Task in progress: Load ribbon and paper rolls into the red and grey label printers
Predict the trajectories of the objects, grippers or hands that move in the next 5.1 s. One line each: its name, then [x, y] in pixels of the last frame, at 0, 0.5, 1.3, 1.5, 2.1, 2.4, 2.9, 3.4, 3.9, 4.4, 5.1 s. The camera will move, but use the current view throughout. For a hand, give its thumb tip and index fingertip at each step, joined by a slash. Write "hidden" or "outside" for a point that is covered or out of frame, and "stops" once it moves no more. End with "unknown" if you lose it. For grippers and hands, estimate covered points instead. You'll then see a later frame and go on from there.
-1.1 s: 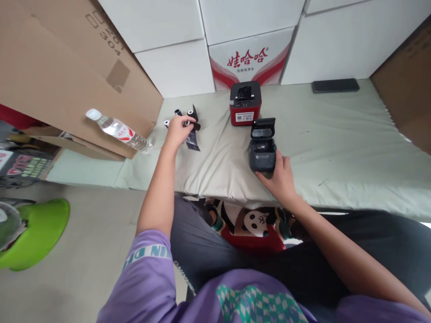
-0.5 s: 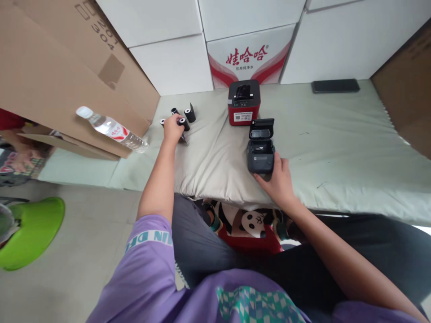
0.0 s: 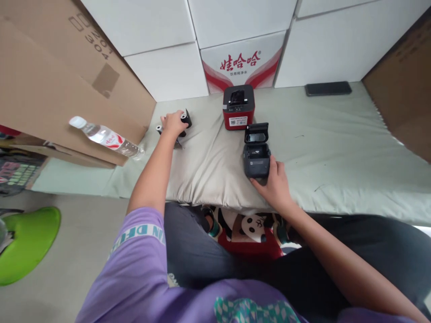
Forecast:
black ribbon roll: [186, 119] [218, 131] [266, 184] [266, 182] [264, 182] [263, 179] [254, 138] [262, 142] [260, 142] [264, 166] [266, 170]
grey label printer: [257, 158] [259, 161] [267, 163] [267, 163] [267, 163] [267, 163] [267, 163] [267, 163] [267, 163] [267, 163] [263, 159]
left hand: [186, 124]/[184, 114] [217, 125]/[214, 127] [271, 202]/[260, 187] [267, 198]/[256, 186] [263, 196]/[250, 183] [258, 192]/[249, 179] [253, 153]/[252, 146] [255, 153]/[251, 151] [256, 152]/[252, 153] [254, 170]/[259, 169] [261, 182]/[261, 179]
right hand: [253, 178]/[270, 155] [256, 175]/[264, 159] [276, 169]/[279, 172] [278, 168]/[284, 172] [280, 166]/[286, 172] [281, 166]/[287, 171] [267, 185]/[270, 170] [256, 193]/[254, 187] [258, 187]/[255, 180] [281, 154]/[283, 144] [263, 147]/[260, 143]

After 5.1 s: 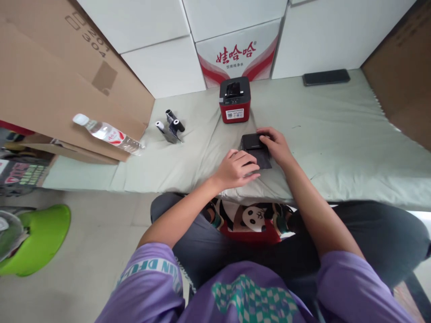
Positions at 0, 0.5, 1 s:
black ribbon roll: [261, 159] [256, 138] [256, 138]
grey label printer: [254, 146] [253, 154] [252, 155]
left hand: [257, 172]/[257, 169] [234, 155]/[248, 145] [232, 162]/[242, 153]
right hand: [259, 138]/[256, 134] [259, 140]/[257, 128] [267, 150]/[268, 137]

